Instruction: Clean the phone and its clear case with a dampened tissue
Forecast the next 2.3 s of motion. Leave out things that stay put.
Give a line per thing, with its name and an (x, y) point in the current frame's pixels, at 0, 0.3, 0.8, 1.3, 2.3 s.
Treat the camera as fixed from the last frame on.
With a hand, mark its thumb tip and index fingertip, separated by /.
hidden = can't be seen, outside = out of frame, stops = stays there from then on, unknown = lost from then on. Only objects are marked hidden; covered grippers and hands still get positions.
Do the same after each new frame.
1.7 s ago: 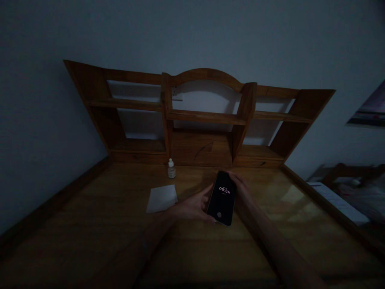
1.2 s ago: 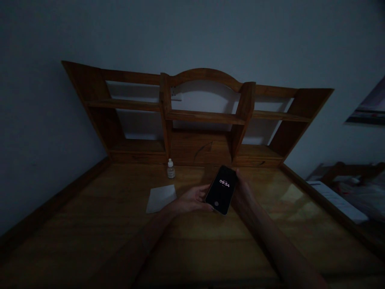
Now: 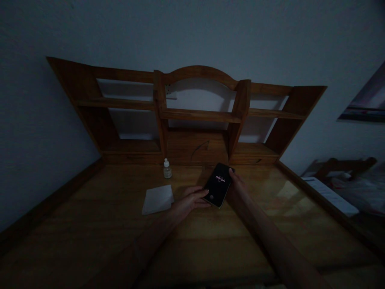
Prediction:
black smartphone: (218, 185) (211, 182) (203, 175) (204, 176) (203, 193)
clear phone case: (218, 186) (211, 183) (203, 176) (204, 177) (203, 194)
left hand: (209, 191)/(210, 191) (205, 185)/(206, 184) (200, 180)/(202, 180) (202, 181)/(202, 181) (188, 172)/(191, 176)

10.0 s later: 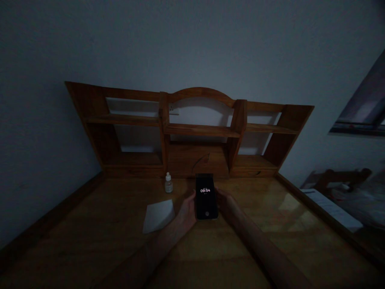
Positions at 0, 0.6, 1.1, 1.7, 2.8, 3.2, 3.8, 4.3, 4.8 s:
black smartphone: (206, 197) (205, 202) (210, 208) (210, 211) (211, 213) (210, 209) (205, 201) (203, 203) (203, 204)
clear phone case: (206, 197) (205, 202) (210, 209) (210, 212) (211, 213) (210, 210) (205, 202) (203, 204) (203, 205)
left hand: (198, 190)/(206, 193) (196, 188)/(207, 192) (203, 190)/(215, 195) (202, 190)/(212, 197) (204, 192)/(212, 197) (201, 190)/(207, 192) (191, 182)/(199, 186) (187, 183)/(194, 188) (187, 185)/(195, 190)
right hand: (216, 189)/(210, 190) (214, 193)/(210, 195) (221, 184)/(215, 189) (222, 184)/(215, 189) (222, 184)/(216, 190) (222, 183)/(209, 189) (215, 190)/(212, 205) (211, 193)/(213, 208) (211, 193)/(216, 209)

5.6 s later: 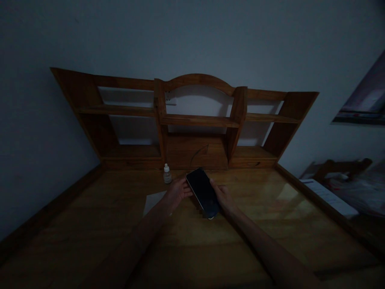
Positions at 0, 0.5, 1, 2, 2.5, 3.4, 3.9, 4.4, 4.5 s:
black smartphone: (203, 193) (207, 206) (209, 208) (209, 206) (227, 199) (224, 205) stops
clear phone case: (203, 193) (207, 207) (209, 210) (207, 211) (197, 208) stops
left hand: (189, 176)/(192, 178) (196, 180)/(197, 186) (198, 180)/(200, 188) (197, 183)/(198, 190) (194, 179)/(195, 188) (190, 186)/(192, 178) (187, 192)/(191, 179) (168, 188)/(164, 190) (158, 190)/(155, 189)

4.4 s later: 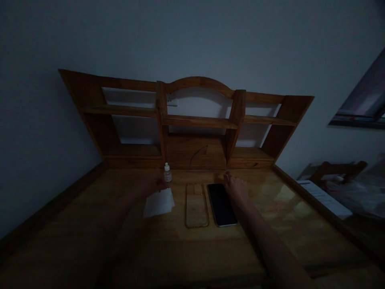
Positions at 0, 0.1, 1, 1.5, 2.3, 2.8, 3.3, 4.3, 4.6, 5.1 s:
white folded tissue: (159, 202) (159, 202) (169, 188) (168, 184) (165, 185) (167, 185) (168, 185) stops
white-capped dropper: (167, 167) (167, 167) (167, 167) (167, 166) (166, 167) (167, 163) (187, 148) (178, 161) (179, 162) (181, 149)
left hand: (169, 186)/(164, 188) (159, 188)/(156, 186) (169, 184)/(172, 179) (164, 177)/(169, 177) stops
right hand: (226, 178)/(228, 177) (225, 176)/(228, 176) (206, 163)/(205, 167) (163, 160)/(167, 160) (165, 163)/(166, 163) (167, 158)/(166, 161) (189, 141)/(189, 144) (175, 157)/(182, 160) (177, 157)/(184, 159) (182, 145)/(184, 148)

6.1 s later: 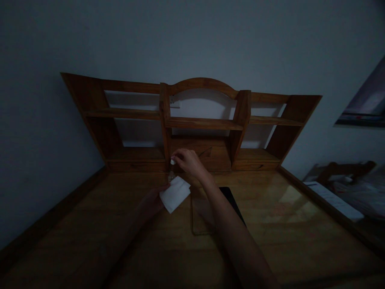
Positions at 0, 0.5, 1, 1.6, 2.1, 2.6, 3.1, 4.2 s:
clear phone case: (202, 211) (202, 211) (202, 211) (202, 211) (202, 211) (202, 211) (201, 206) (207, 200)
white folded tissue: (174, 194) (175, 194) (175, 194) (186, 194) (218, 179) (225, 182) (224, 181) (208, 179)
white-capped dropper: (173, 161) (171, 171) stops
left hand: (172, 186)/(177, 182) (172, 185)/(175, 183) (173, 183)/(178, 182) (184, 185)/(186, 183) (199, 182)/(198, 181) (194, 195)/(195, 190) (197, 191)/(196, 184) (201, 185)/(213, 182)
right hand: (174, 158)/(171, 158) (171, 168)/(168, 168) (175, 159)/(174, 157) (186, 172)/(192, 182) (219, 175)/(217, 175) (227, 176)/(225, 177) (229, 175)/(226, 177) (207, 193)/(203, 177)

